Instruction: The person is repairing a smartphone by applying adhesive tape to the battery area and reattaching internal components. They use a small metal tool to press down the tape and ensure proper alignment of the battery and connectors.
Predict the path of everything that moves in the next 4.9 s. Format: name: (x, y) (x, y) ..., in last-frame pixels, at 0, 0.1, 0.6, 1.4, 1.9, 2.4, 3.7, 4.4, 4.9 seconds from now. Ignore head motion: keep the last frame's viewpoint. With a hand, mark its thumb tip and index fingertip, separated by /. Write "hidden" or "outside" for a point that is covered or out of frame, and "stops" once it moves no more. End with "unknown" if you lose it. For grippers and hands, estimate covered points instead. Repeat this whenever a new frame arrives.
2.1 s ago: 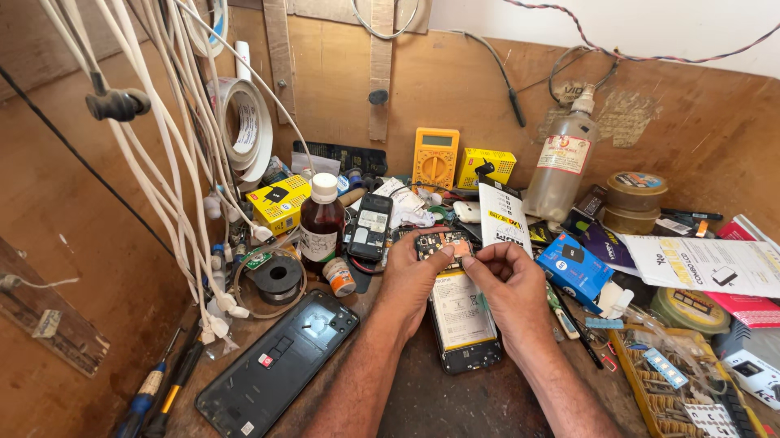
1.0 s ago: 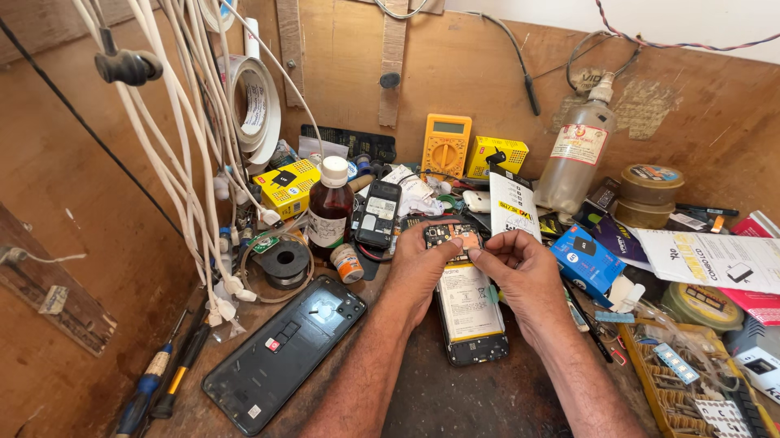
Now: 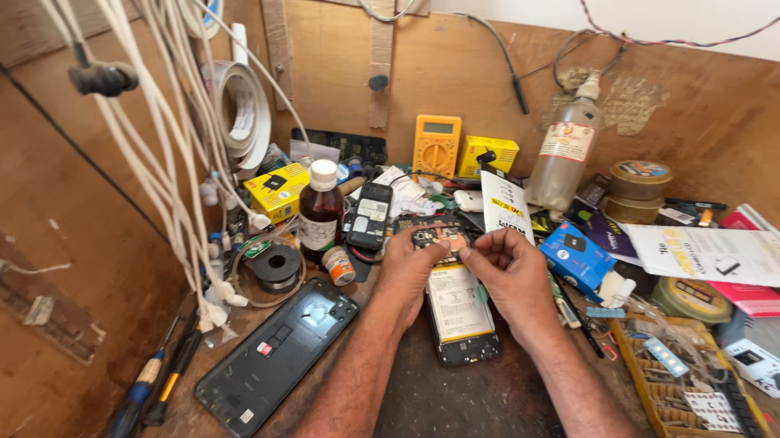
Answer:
opened smartphone with exposed battery: (457, 296) (458, 293) (457, 291) (455, 289) (452, 287) (452, 291) (443, 257) (451, 254) (464, 255)
left hand: (447, 245)/(446, 231) (446, 242)/(445, 227) (449, 242)/(445, 225) (447, 241)/(445, 227) (440, 243)/(440, 227) (436, 236)/(441, 225) (407, 211)/(414, 195) (405, 195)/(428, 200) (420, 194)/(425, 198)
right hand: (466, 252)/(476, 248) (477, 247)/(485, 242) (481, 272)/(476, 256) (478, 279)/(463, 253) (475, 274)/(464, 255) (464, 276)/(452, 253) (439, 309)/(467, 246) (471, 275)/(462, 254) (489, 248)/(481, 246)

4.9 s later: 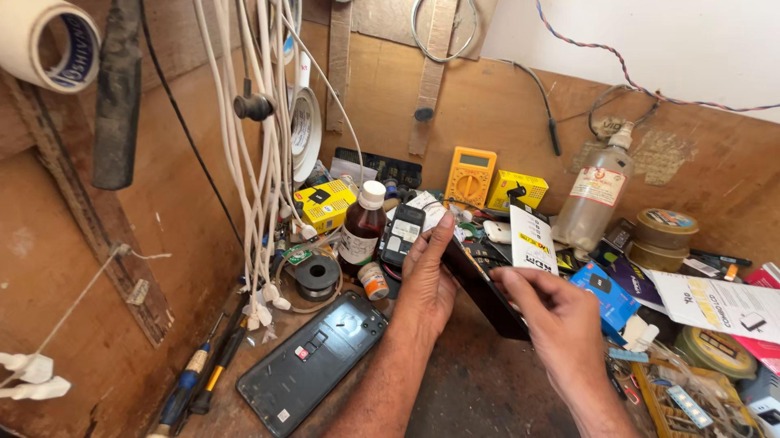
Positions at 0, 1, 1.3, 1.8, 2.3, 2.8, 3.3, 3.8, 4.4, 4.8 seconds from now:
right hand: (509, 279)/(500, 277) (495, 273)/(494, 280) stops

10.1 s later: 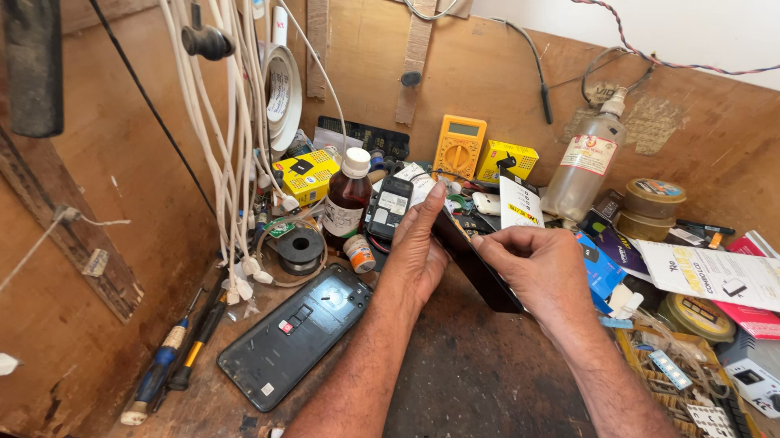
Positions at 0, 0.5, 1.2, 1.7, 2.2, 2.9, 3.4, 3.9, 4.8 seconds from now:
opened smartphone with exposed battery: (474, 259) (474, 259) (474, 260) (474, 259) (492, 254) (499, 258) (498, 262) (498, 264) (489, 253)
left hand: (436, 189)/(446, 195) (437, 190)/(446, 197) (437, 191)/(447, 196) (434, 191)/(449, 190) (422, 191)/(460, 196) (466, 241)/(465, 219) (464, 241)/(463, 223) (463, 239)/(461, 225) (455, 227)/(455, 205)
right hand: (480, 245)/(480, 250) (481, 245)/(482, 253) (478, 246)/(480, 252) (504, 258)/(503, 252) (513, 269)/(513, 259) (526, 270)/(513, 265) (526, 269)/(510, 263) (526, 268)/(508, 265) (511, 269)/(493, 261)

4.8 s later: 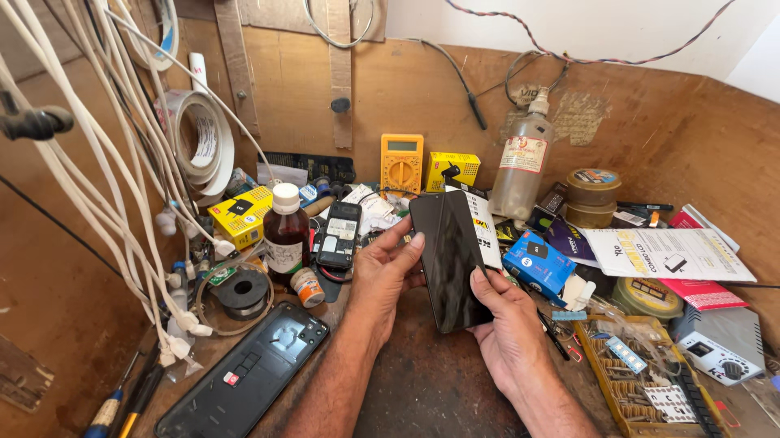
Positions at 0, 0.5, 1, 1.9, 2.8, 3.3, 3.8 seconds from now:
opened smartphone with exposed battery: (452, 262) (428, 270) (394, 277) (383, 278) (385, 286) (396, 293) (396, 293)
left hand: (420, 240)/(418, 217) (407, 240)/(405, 228) (392, 252)/(389, 238) (378, 253)/(345, 226) (374, 261)/(355, 241) (398, 275)/(366, 259) (408, 243)/(386, 234)
right hand: (479, 273)/(462, 266) (432, 298)/(442, 272) (451, 295)/(458, 286) (420, 321)/(462, 258) (444, 292)/(465, 278) (448, 292)/(463, 285) (461, 289)/(475, 284)

